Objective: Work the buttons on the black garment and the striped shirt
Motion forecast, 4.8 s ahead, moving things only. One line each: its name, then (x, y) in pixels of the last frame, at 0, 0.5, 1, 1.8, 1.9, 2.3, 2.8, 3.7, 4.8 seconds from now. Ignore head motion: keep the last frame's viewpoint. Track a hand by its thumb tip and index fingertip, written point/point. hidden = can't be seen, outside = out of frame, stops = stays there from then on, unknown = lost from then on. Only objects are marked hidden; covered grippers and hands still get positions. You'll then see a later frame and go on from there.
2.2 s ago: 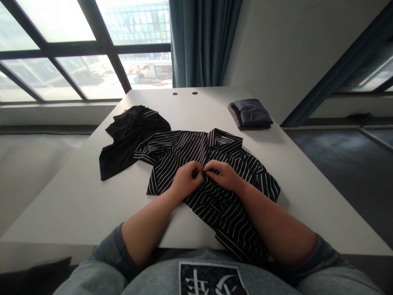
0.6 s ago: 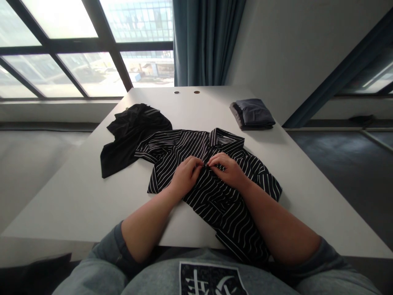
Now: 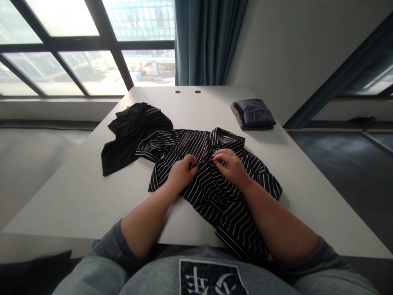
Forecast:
left hand: (197, 167)/(197, 165) (196, 164)/(192, 163) (202, 175)/(201, 175) (199, 174)/(199, 175) (198, 176)/(199, 177) (201, 182)/(195, 182) (198, 177)/(196, 177) (200, 174)/(202, 171) (195, 168)/(200, 167)
right hand: (215, 160)/(213, 162) (199, 178)/(194, 177) (204, 173)/(203, 174) (203, 173)/(202, 175) (202, 175)/(202, 174) (202, 178)/(202, 179) (203, 177)/(202, 175) (208, 169)/(210, 172) (206, 170)/(205, 170)

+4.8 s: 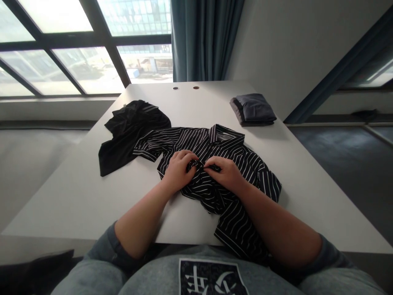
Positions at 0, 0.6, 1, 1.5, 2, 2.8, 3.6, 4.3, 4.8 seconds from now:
black shirt with white stripes: (209, 175) (209, 175) (210, 175) (209, 176) (209, 175) (207, 184) (207, 186) (185, 199) (185, 197)
left hand: (194, 166)/(198, 165) (200, 173)/(199, 174) (201, 175)/(198, 176) (200, 172)/(202, 175) (203, 178)/(202, 173) (179, 169)/(185, 168) (189, 190)/(189, 190) (87, 224)/(90, 225) (153, 177)/(154, 176)
right hand: (205, 168)/(204, 169) (203, 172)/(202, 171) (203, 177)/(202, 176) (203, 173)/(204, 178) (215, 160)/(213, 162) (231, 154)/(233, 153) (213, 184)/(209, 179) (214, 169)/(211, 162) (235, 155)/(233, 158)

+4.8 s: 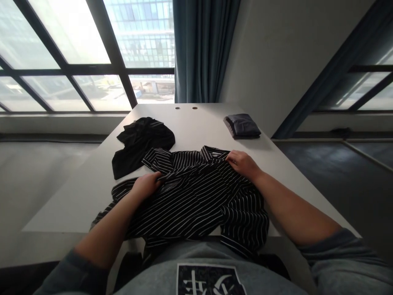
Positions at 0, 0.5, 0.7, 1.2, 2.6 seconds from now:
left hand: (162, 179)/(161, 178) (150, 161)/(148, 161) (176, 171)/(176, 172) (196, 171)/(196, 171) (196, 176)/(196, 176)
right hand: (228, 159)/(227, 162) (228, 168)/(227, 171) (220, 168)/(219, 170) (209, 172)/(205, 169) (198, 176)/(196, 178)

